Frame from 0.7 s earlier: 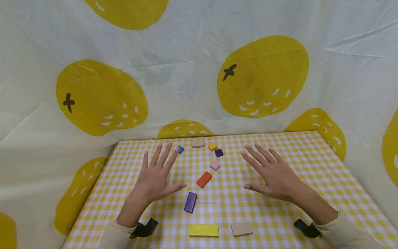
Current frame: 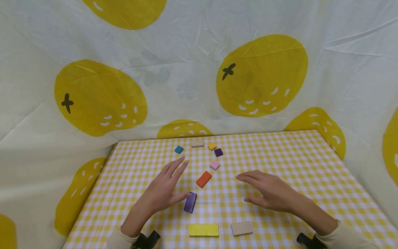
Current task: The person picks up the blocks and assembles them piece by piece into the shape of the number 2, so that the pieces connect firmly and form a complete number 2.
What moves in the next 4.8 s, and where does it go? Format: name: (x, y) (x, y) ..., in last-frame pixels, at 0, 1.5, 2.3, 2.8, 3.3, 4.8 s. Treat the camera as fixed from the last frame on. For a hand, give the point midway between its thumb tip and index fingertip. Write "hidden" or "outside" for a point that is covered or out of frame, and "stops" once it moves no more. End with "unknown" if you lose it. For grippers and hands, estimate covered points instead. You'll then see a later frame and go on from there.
long yellow block: (204, 230) (204, 230) (206, 230) (208, 227) (210, 220) (213, 208)
plain wooden rectangular block: (242, 228) (242, 228) (241, 228) (239, 225) (237, 219) (233, 207)
left hand: (192, 180) (213, 223) (213, 233) (216, 228) (217, 222) (219, 210)
right hand: (245, 190) (244, 228) (246, 232) (245, 229) (241, 222) (236, 210)

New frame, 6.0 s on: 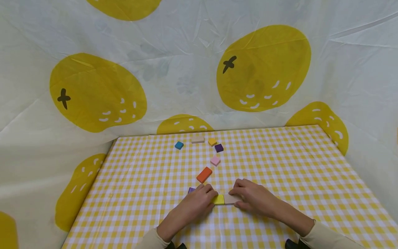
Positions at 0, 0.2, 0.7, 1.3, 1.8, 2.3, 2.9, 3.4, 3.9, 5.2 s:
left hand: (220, 202) (220, 202) (220, 204) (220, 204) (220, 205) (219, 205) (219, 205) (217, 200) (197, 189) (198, 192)
right hand: (237, 202) (236, 202) (235, 203) (231, 204) (229, 204) stops

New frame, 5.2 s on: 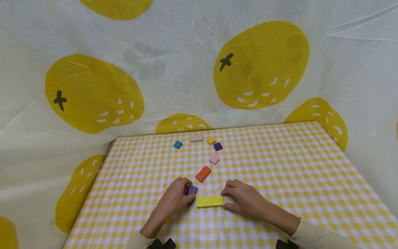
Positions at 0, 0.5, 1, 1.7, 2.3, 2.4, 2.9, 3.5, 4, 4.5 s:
purple rectangular block: (192, 193) (193, 188) (195, 185) (196, 184) (198, 184) (198, 184) (200, 184) stops
left hand: (198, 191) (199, 188) (201, 185) (203, 185) (204, 185) (204, 185) (206, 185) stops

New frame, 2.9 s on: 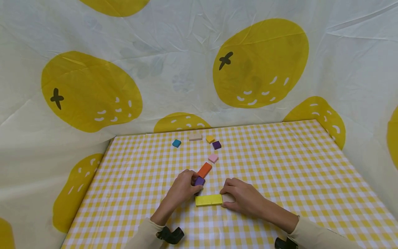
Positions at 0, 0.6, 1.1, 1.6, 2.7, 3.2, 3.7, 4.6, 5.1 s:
left hand: (205, 184) (206, 184) (206, 184) (206, 184) (207, 184) (207, 184) (207, 184) (218, 189) (225, 197)

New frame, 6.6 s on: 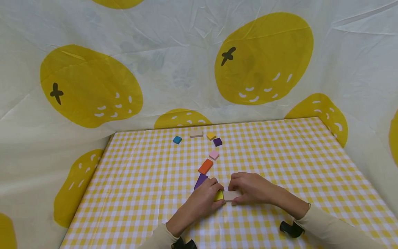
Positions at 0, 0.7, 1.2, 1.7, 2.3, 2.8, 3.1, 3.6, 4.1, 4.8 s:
right hand: (236, 200) (234, 199) (232, 184) (221, 171) (213, 167) (209, 169) stops

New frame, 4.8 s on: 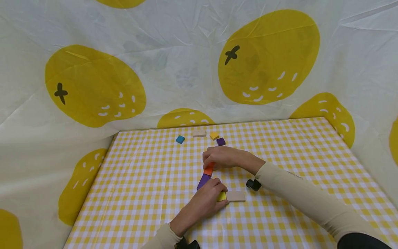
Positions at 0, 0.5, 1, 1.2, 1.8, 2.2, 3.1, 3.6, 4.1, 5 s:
right hand: (212, 170) (211, 170) (212, 170) (212, 170) (211, 169) (216, 160) stops

